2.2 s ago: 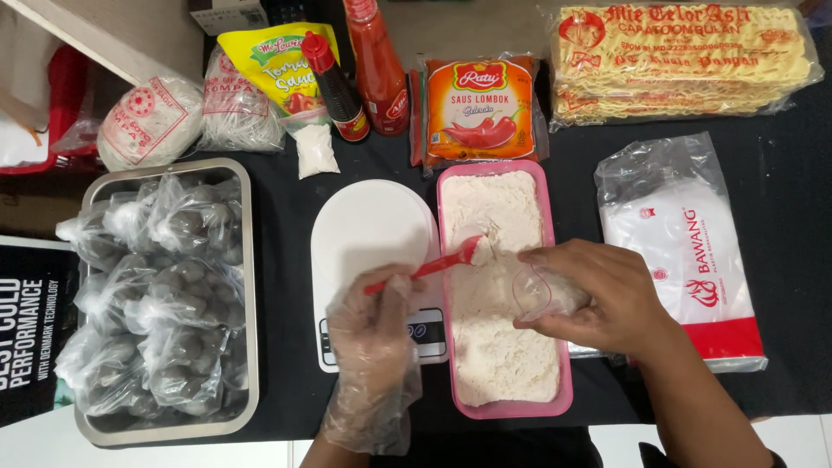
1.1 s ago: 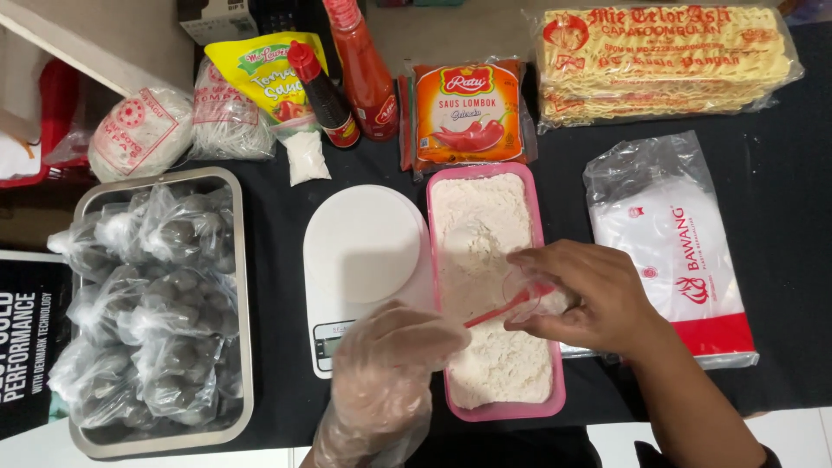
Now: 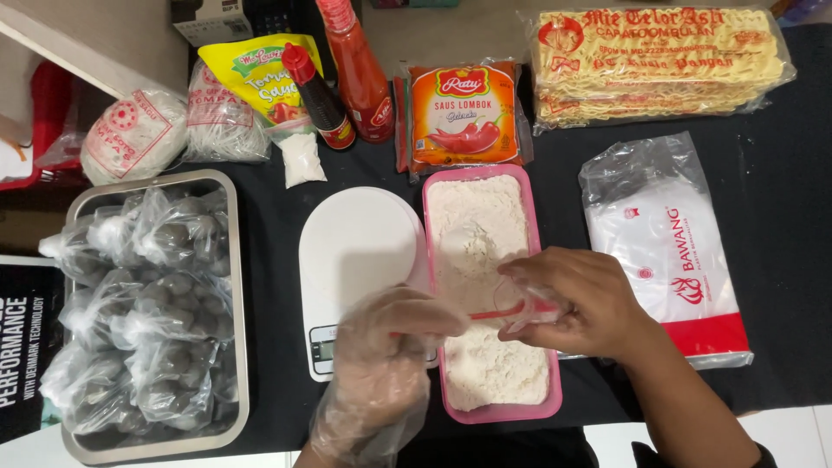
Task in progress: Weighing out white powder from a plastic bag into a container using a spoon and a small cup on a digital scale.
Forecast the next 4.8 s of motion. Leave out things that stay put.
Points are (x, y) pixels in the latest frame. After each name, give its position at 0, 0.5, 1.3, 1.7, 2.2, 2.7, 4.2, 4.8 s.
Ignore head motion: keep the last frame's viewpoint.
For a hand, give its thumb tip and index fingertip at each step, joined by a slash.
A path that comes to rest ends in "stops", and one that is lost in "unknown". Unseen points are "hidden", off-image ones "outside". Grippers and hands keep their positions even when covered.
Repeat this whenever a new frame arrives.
red plastic spoon: (481, 316) (487, 313) (426, 269) (414, 277) (401, 280) (403, 287) (461, 304) (465, 318)
small clear plastic bag of white powder: (530, 304) (531, 306) (533, 286) (533, 288) (531, 291) (529, 293) (531, 298) (539, 302)
left hand: (436, 313)/(463, 324) (422, 349)/(469, 326) (392, 304)/(422, 300) (396, 296)/(405, 282) (355, 291)/(373, 285) (357, 298)/(374, 293) (425, 306)/(442, 302) (411, 339)/(435, 333)
right hand: (497, 341)/(508, 275) (497, 343)/(508, 274) (503, 317)/(519, 256) (503, 319)/(519, 258) (500, 323)/(514, 263) (500, 325)/(512, 264) (496, 329)/(505, 265) (500, 335)/(514, 269)

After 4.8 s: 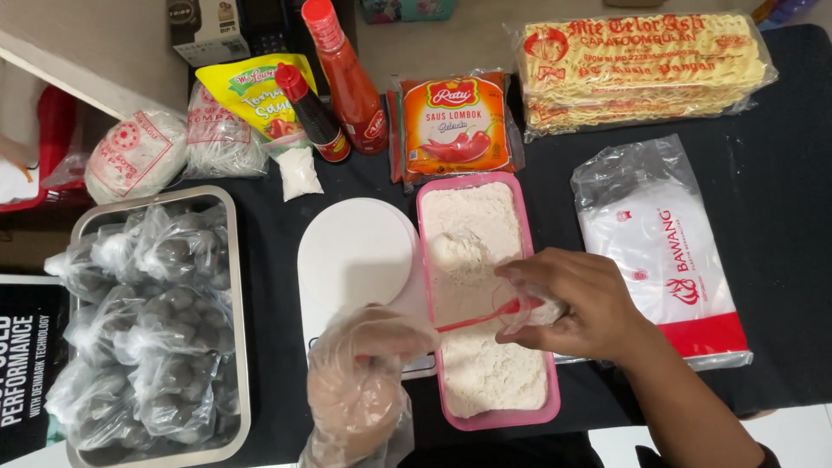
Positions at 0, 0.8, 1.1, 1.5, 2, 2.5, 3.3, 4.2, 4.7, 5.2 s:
red plastic spoon: (455, 325) (479, 330) (469, 338) (490, 333) (480, 337) (415, 310) (427, 292) (376, 299) (437, 307) (461, 318)
left hand: (402, 347)/(426, 341) (421, 336)/(457, 344) (419, 382)/(439, 371) (457, 368)/(478, 368) (447, 371)/(446, 373) (345, 329)/(364, 323) (402, 316)/(409, 304) (317, 306)/(338, 306) (391, 311)/(406, 311) (407, 327)/(436, 338)

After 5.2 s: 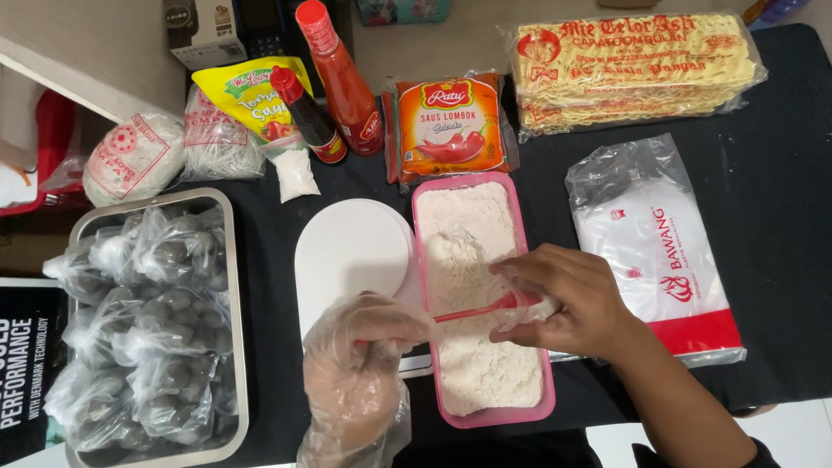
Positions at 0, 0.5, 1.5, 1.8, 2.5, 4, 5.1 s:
red plastic spoon: (455, 316) (469, 324) (447, 315) (439, 323) stops
left hand: (402, 326)/(430, 336) (420, 325)/(444, 338) (388, 326)/(407, 335) (378, 332)/(402, 335) (378, 333)/(404, 332) (383, 336)/(405, 333) (386, 337)/(408, 335)

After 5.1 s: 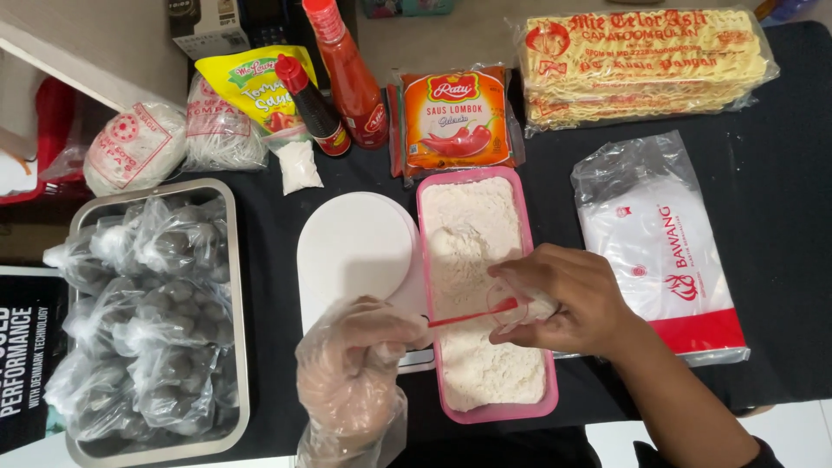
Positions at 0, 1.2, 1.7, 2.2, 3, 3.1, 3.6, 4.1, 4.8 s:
red plastic spoon: (446, 321) (426, 290) (411, 292) (390, 297) (374, 302) (388, 303) (469, 317) (461, 321) (470, 316)
small clear plastic bag of white powder: (524, 306) (540, 296) (533, 292) (530, 288) (522, 294) (524, 295) (525, 299) stops
left hand: (391, 333)/(413, 331) (396, 299)/(408, 292) (386, 296)/(397, 291) (343, 295)/(361, 300) (301, 306)/(328, 310) (315, 304)/(341, 310) (411, 323)/(450, 337) (393, 372)/(433, 340) (411, 317)/(434, 329)
right hand: (489, 344)/(500, 275) (516, 348)/(510, 265) (506, 346)/(500, 254) (503, 326)/(500, 252) (492, 335)/(493, 267) (493, 336)/(494, 267) (493, 345)/(497, 269) (495, 344)/(498, 270) (495, 344)/(501, 275)

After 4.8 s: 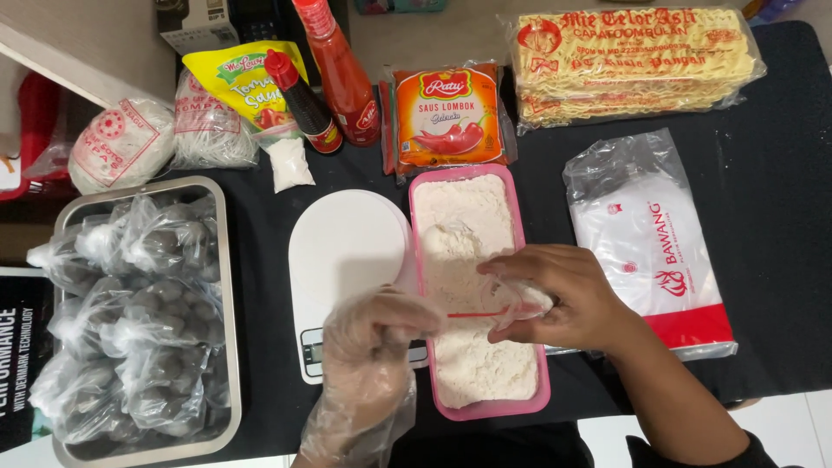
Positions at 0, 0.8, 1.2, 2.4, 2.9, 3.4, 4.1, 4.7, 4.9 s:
red plastic spoon: (462, 316) (476, 324) (484, 322) (463, 320) (465, 334) (400, 303) (415, 299) (359, 301) (411, 300)
left hand: (402, 317)/(426, 329) (425, 360)/(449, 349) (451, 360)/(453, 355) (403, 368)/(434, 350) (417, 376)/(441, 365) (355, 339)/(359, 319) (379, 295)/(391, 294) (286, 302)/(320, 300) (347, 305)/(364, 302)
right hand: (487, 343)/(493, 274) (491, 338)/(498, 264) (494, 341)/(499, 271) (486, 346)/(496, 277) (491, 342)/(505, 270) (496, 331)/(514, 263) (495, 329)/(513, 260) (487, 330)/(503, 263) (485, 337)/(501, 265)

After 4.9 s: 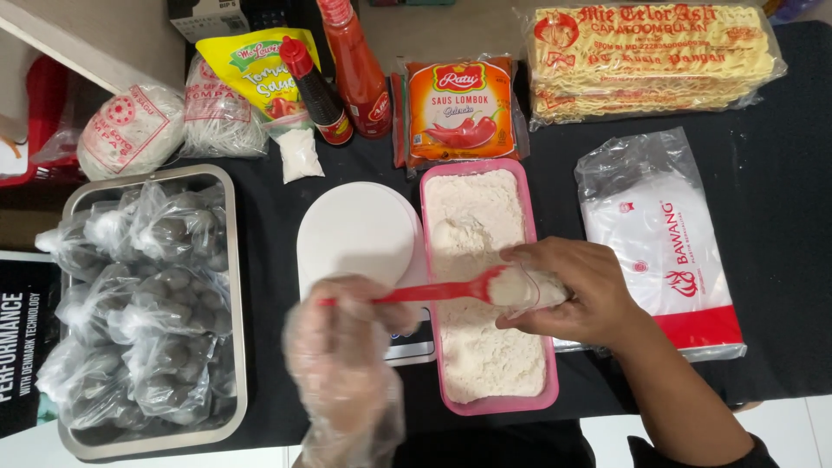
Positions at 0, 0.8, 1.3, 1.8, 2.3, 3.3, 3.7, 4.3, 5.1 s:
red plastic spoon: (422, 292) (461, 307) (484, 306) (491, 300) (504, 303) (483, 318) (495, 305) (394, 289) (392, 274)
left hand: (358, 295)/(375, 293) (403, 322)/(428, 326) (374, 351)/(458, 332) (425, 384)/(464, 331) (448, 350)/(483, 345) (439, 380)/(449, 354) (457, 359)/(470, 346) (336, 323)/(359, 311) (532, 326)/(523, 293)
right hand: (494, 331)/(512, 260) (500, 333)/(517, 258) (501, 335)/(517, 259) (502, 334)/(517, 257) (495, 319)/(524, 249) (500, 337)/(520, 260) (500, 333)/(520, 253) (503, 321)/(535, 243) (511, 303)/(549, 243)

